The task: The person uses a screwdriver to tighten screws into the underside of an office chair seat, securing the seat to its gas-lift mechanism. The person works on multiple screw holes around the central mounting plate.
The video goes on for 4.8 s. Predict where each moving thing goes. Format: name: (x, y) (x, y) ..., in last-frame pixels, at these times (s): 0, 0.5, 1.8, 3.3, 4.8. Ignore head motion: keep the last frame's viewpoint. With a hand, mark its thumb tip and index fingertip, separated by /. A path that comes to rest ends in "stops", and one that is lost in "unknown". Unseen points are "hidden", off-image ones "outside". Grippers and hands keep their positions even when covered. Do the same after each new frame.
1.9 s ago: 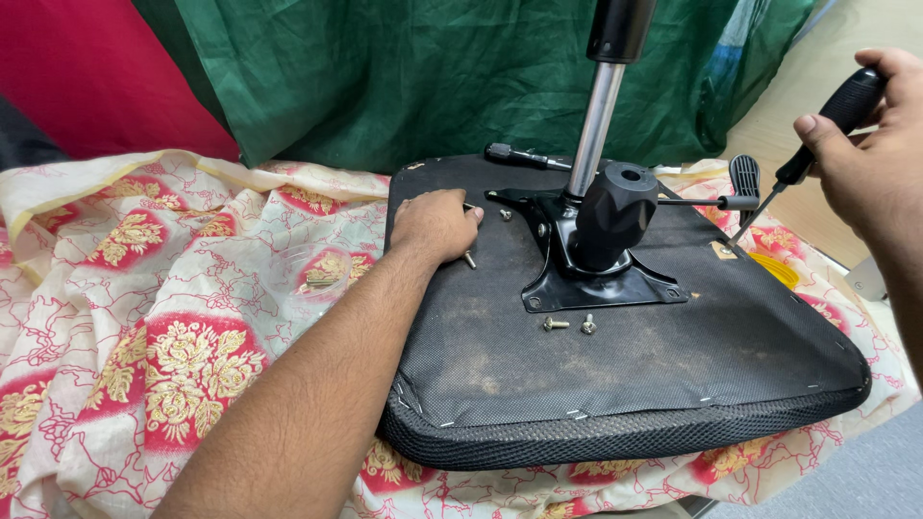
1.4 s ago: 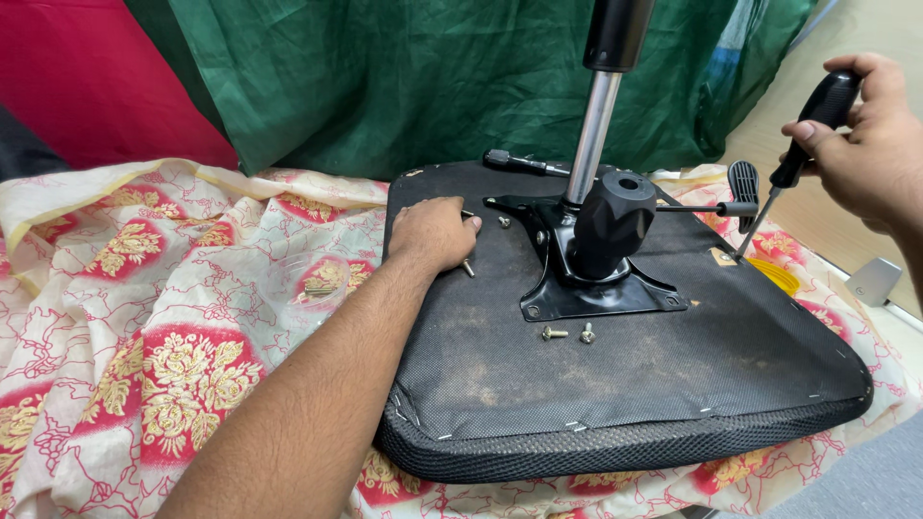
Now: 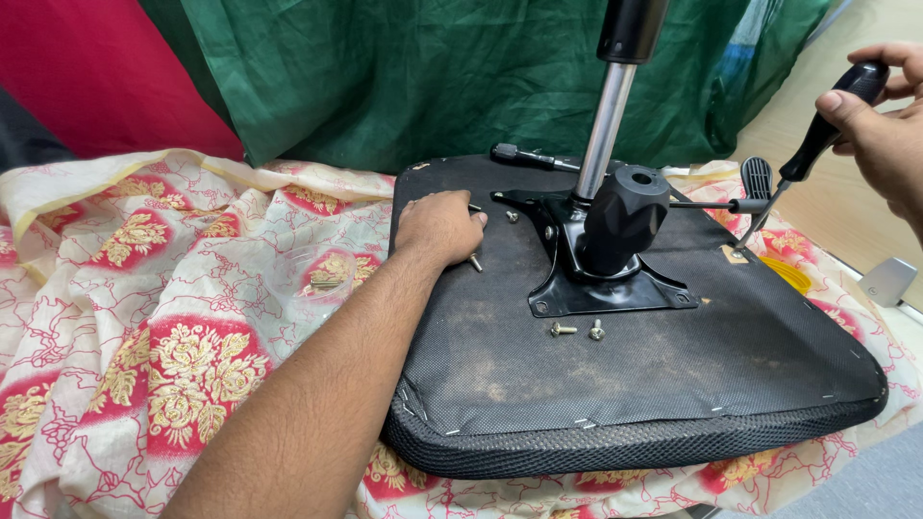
right hand: (831, 105)/(861, 71) (829, 102)/(858, 69) (847, 103)/(865, 69) (881, 105)/outside (878, 98)/(888, 68)

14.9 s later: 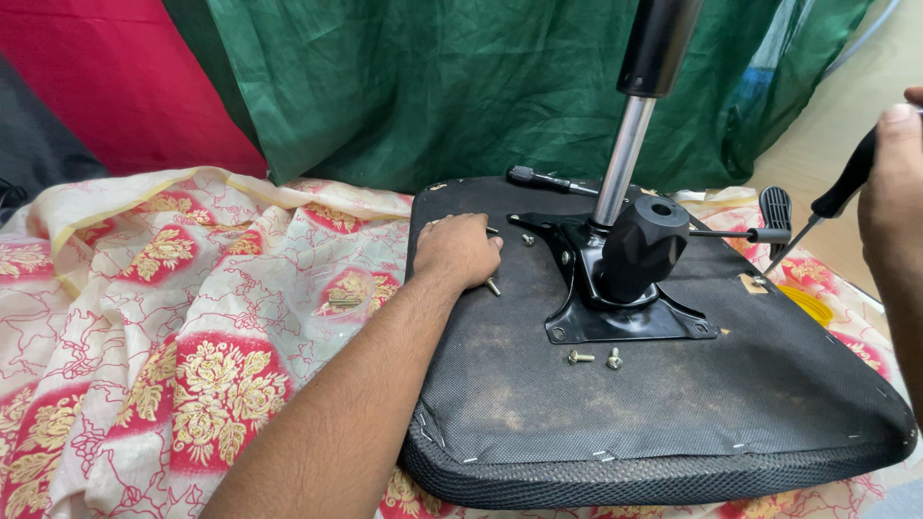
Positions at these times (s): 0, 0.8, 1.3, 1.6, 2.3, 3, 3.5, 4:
right hand: (899, 132)/(898, 116) (909, 128)/(905, 100) (897, 125)/(894, 105) (891, 129)/(901, 111) (896, 119)/(896, 112) (909, 116)/(885, 103) (903, 115)/(878, 116) (905, 126)/(897, 112)

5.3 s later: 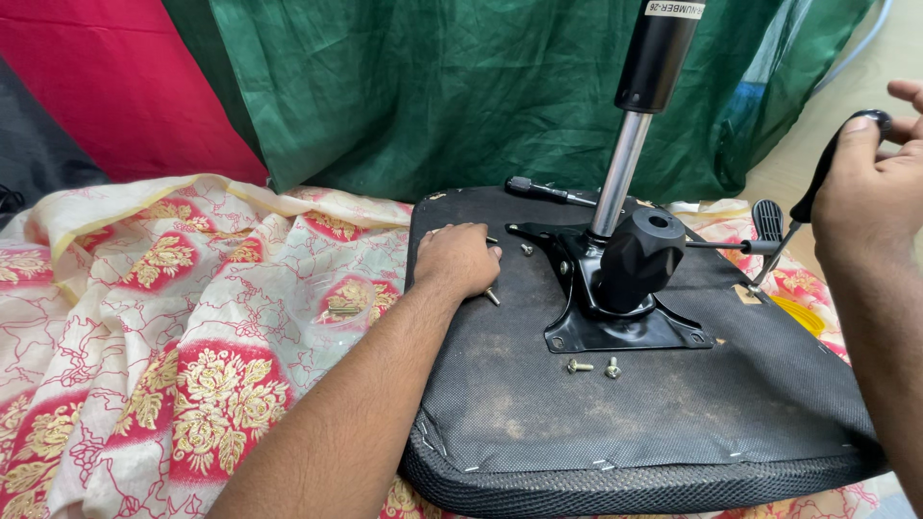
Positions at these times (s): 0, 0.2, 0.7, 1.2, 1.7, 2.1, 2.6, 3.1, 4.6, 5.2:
right hand: (858, 129)/(879, 100) (853, 131)/(870, 113) (866, 131)/(890, 104) (838, 123)/(858, 106) (841, 127)/(863, 110) (862, 126)/(871, 110) (864, 120)/(865, 103) (883, 120)/(896, 87) (862, 126)/(880, 109) (879, 126)/(894, 109)

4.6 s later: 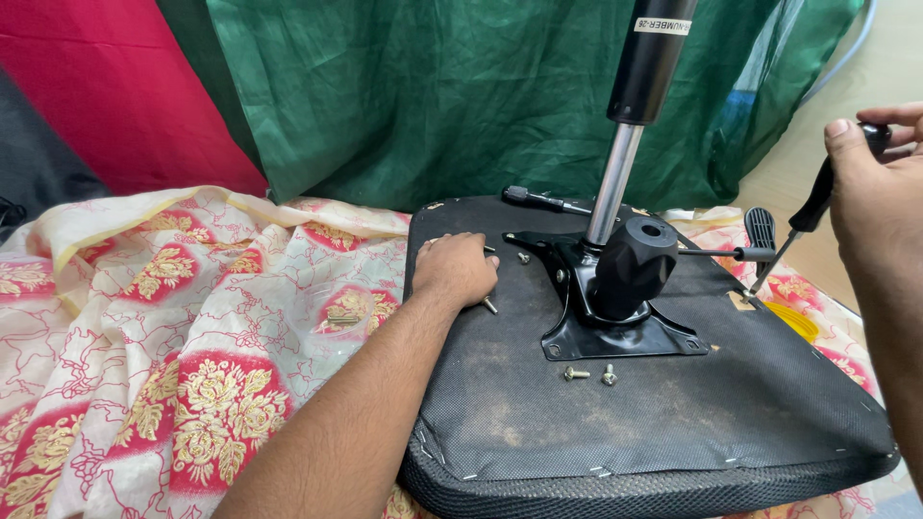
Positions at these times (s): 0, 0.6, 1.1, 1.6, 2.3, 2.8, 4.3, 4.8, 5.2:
right hand: (849, 139)/(865, 122) (865, 139)/(879, 123) (861, 139)/(875, 120) (856, 139)/(869, 128) (878, 148)/(882, 126) (867, 156)/(864, 141) (856, 163)/(834, 185) (861, 147)/(835, 161) (857, 136)/(831, 143)

